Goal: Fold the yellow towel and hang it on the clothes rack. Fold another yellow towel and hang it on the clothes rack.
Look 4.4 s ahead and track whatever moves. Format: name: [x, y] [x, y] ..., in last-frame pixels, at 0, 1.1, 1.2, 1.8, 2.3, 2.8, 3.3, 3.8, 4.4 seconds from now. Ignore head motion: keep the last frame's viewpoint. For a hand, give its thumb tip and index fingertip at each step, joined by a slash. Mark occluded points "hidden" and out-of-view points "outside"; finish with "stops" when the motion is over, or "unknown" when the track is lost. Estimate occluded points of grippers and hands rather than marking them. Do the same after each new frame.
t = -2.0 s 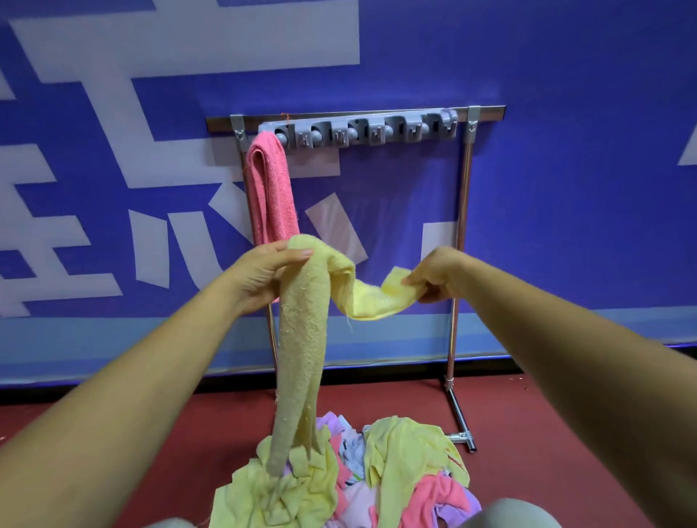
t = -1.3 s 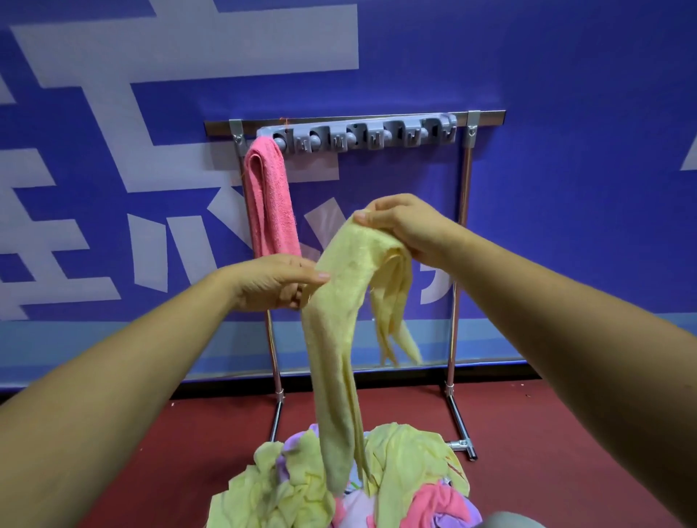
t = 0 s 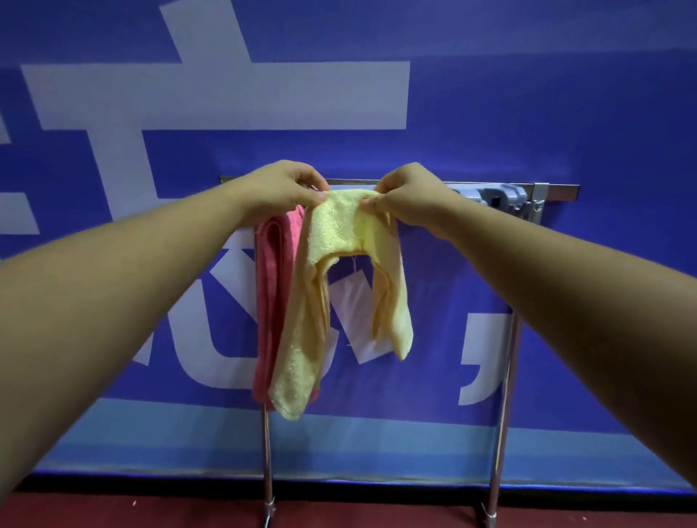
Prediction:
yellow towel: [344, 229] [320, 297] [319, 301] [323, 299] [319, 367] stops
left hand: [325, 198]/[330, 195] [319, 212]/[325, 212] [316, 205]/[324, 204] [315, 259]/[320, 238] [300, 437]/[303, 436] outside outside outside outside
right hand: [361, 202]/[374, 210] [343, 219]/[348, 227] [349, 217]/[348, 227] [353, 244]/[356, 255] [358, 415]/[375, 411] outside outside outside outside

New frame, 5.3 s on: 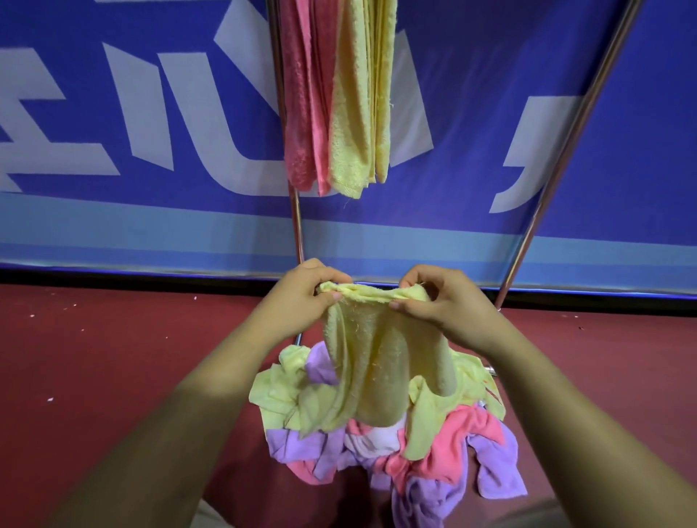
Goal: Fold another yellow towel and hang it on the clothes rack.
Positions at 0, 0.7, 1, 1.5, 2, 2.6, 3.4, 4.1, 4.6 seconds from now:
yellow towel: [376, 359] [373, 351] [384, 370] [386, 362] [371, 355] [366, 338] [358, 342] [370, 363] [358, 349]
left hand: [337, 294]/[352, 284] [356, 285]/[362, 276] [348, 311]/[360, 302] [382, 319]/[386, 306] [349, 293]/[333, 286] [312, 258]/[296, 268] [334, 278]/[323, 279] [390, 330]/[383, 312] [350, 297]/[356, 301]
right hand: [390, 302]/[405, 300] [390, 320]/[394, 310] [388, 334]/[407, 343] [385, 309]/[386, 301] [404, 326]/[423, 325] [416, 292]/[426, 297] [401, 298]/[407, 296] [375, 303]/[388, 307] [391, 328]/[400, 331]

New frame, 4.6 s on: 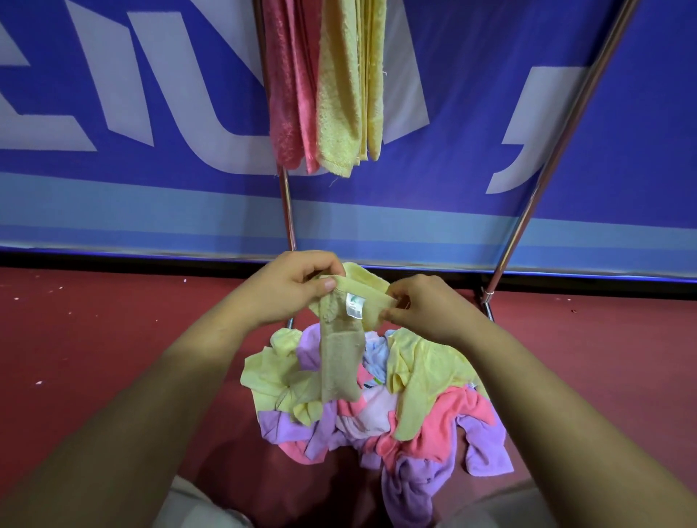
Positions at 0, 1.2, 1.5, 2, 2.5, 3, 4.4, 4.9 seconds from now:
yellow towel: [343, 337] [348, 321] [366, 224] [463, 166] [528, 226] [531, 192] [522, 162] [438, 214]
left hand: [336, 282]/[342, 286] [305, 237]/[313, 217] [301, 31]/[310, 38] outside outside outside outside outside
right hand: [380, 313]/[390, 317] [421, 237]/[423, 243] [493, 18]/[493, 31] outside outside outside outside outside

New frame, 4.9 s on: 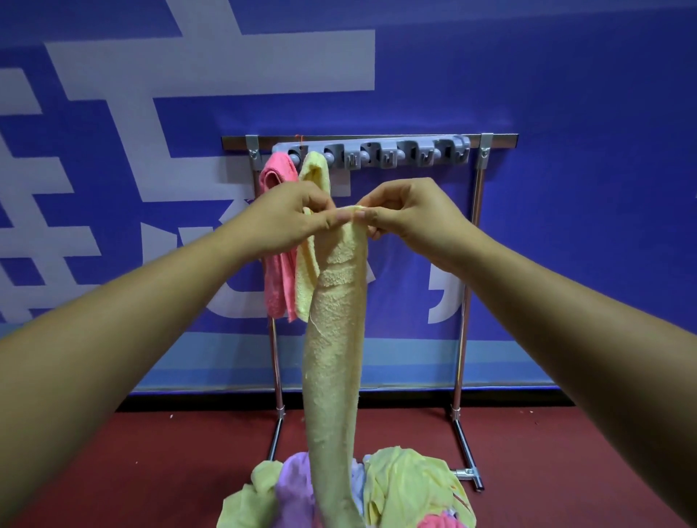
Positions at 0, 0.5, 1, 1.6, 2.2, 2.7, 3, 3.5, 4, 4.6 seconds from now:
yellow towel: [333, 365] [357, 360] [355, 349] [336, 374] [350, 357] [293, 299] [318, 309] [342, 289] [354, 254] [371, 182]
left hand: [351, 213]/[337, 229] [338, 217]/[334, 223] [340, 213]/[342, 216] [342, 250]/[343, 233] [347, 376]/[344, 371] [302, 267]/[311, 260] [335, 269]/[347, 269] [335, 277]/[335, 285] [359, 237]/[356, 249] [362, 166]/[353, 173]
right hand: [359, 215]/[359, 217] [375, 208]/[378, 213] [373, 210]/[376, 203] [348, 218]/[355, 222] [372, 198]/[374, 204] [406, 314]/[417, 313] [346, 249]/[334, 261] [372, 260]/[375, 267] [376, 223]/[377, 223] [379, 159]/[391, 168]

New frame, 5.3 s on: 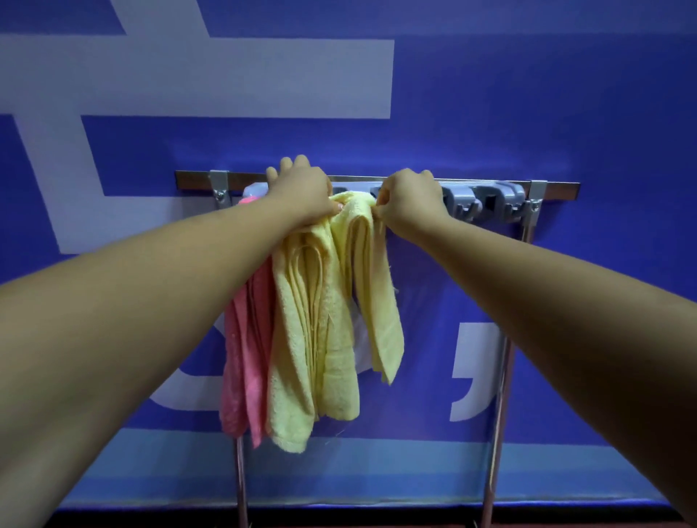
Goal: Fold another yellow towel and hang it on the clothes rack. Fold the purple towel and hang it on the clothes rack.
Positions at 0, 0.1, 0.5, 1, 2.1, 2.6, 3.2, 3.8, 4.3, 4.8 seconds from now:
yellow towel: [355, 283] [356, 285] [352, 308] [346, 385] stops
left hand: [343, 203]/[328, 195] [343, 197]/[334, 188] [362, 225]/[360, 206] [339, 262]/[341, 242] outside outside outside outside outside outside
right hand: [390, 204]/[387, 208] [390, 204]/[383, 212] [380, 218]/[377, 226] [377, 265]/[380, 251] outside outside outside outside outside outside

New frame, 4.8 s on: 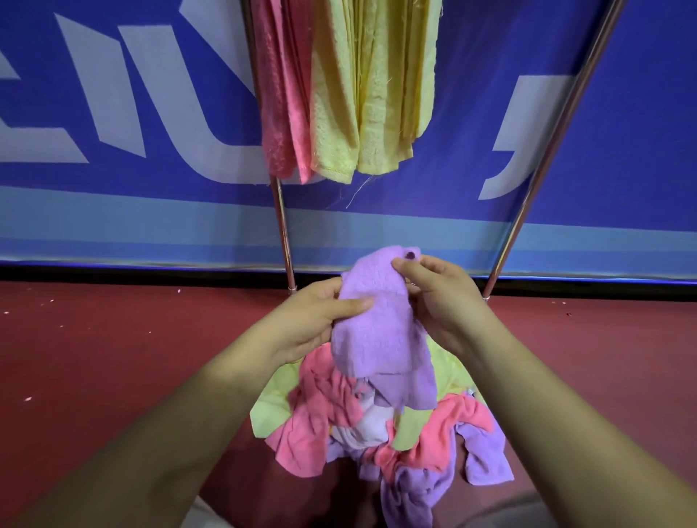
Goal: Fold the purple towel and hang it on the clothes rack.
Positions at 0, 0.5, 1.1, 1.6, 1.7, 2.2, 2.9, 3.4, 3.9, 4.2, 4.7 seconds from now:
purple towel: [381, 327] [348, 318] [365, 344] [361, 361] [360, 361] [366, 375] [364, 372] [373, 353] [369, 344] [366, 356] [389, 205]
left hand: [369, 303]/[378, 291] [344, 287]/[347, 265] [323, 280]/[328, 273] [278, 264]/[278, 278] [284, 267]/[285, 281] [329, 287]/[340, 285] [353, 288]/[346, 294] [323, 292]/[313, 289] [322, 260]/[315, 252] [316, 249]/[318, 250] outside
right hand: [390, 259]/[394, 271] [405, 262]/[397, 270] [415, 268]/[414, 265] [434, 274]/[438, 278] [440, 271]/[440, 274] [437, 271]/[432, 264] [362, 307]/[370, 313] [404, 267]/[420, 275] [425, 253]/[429, 257] [420, 249]/[427, 234] outside

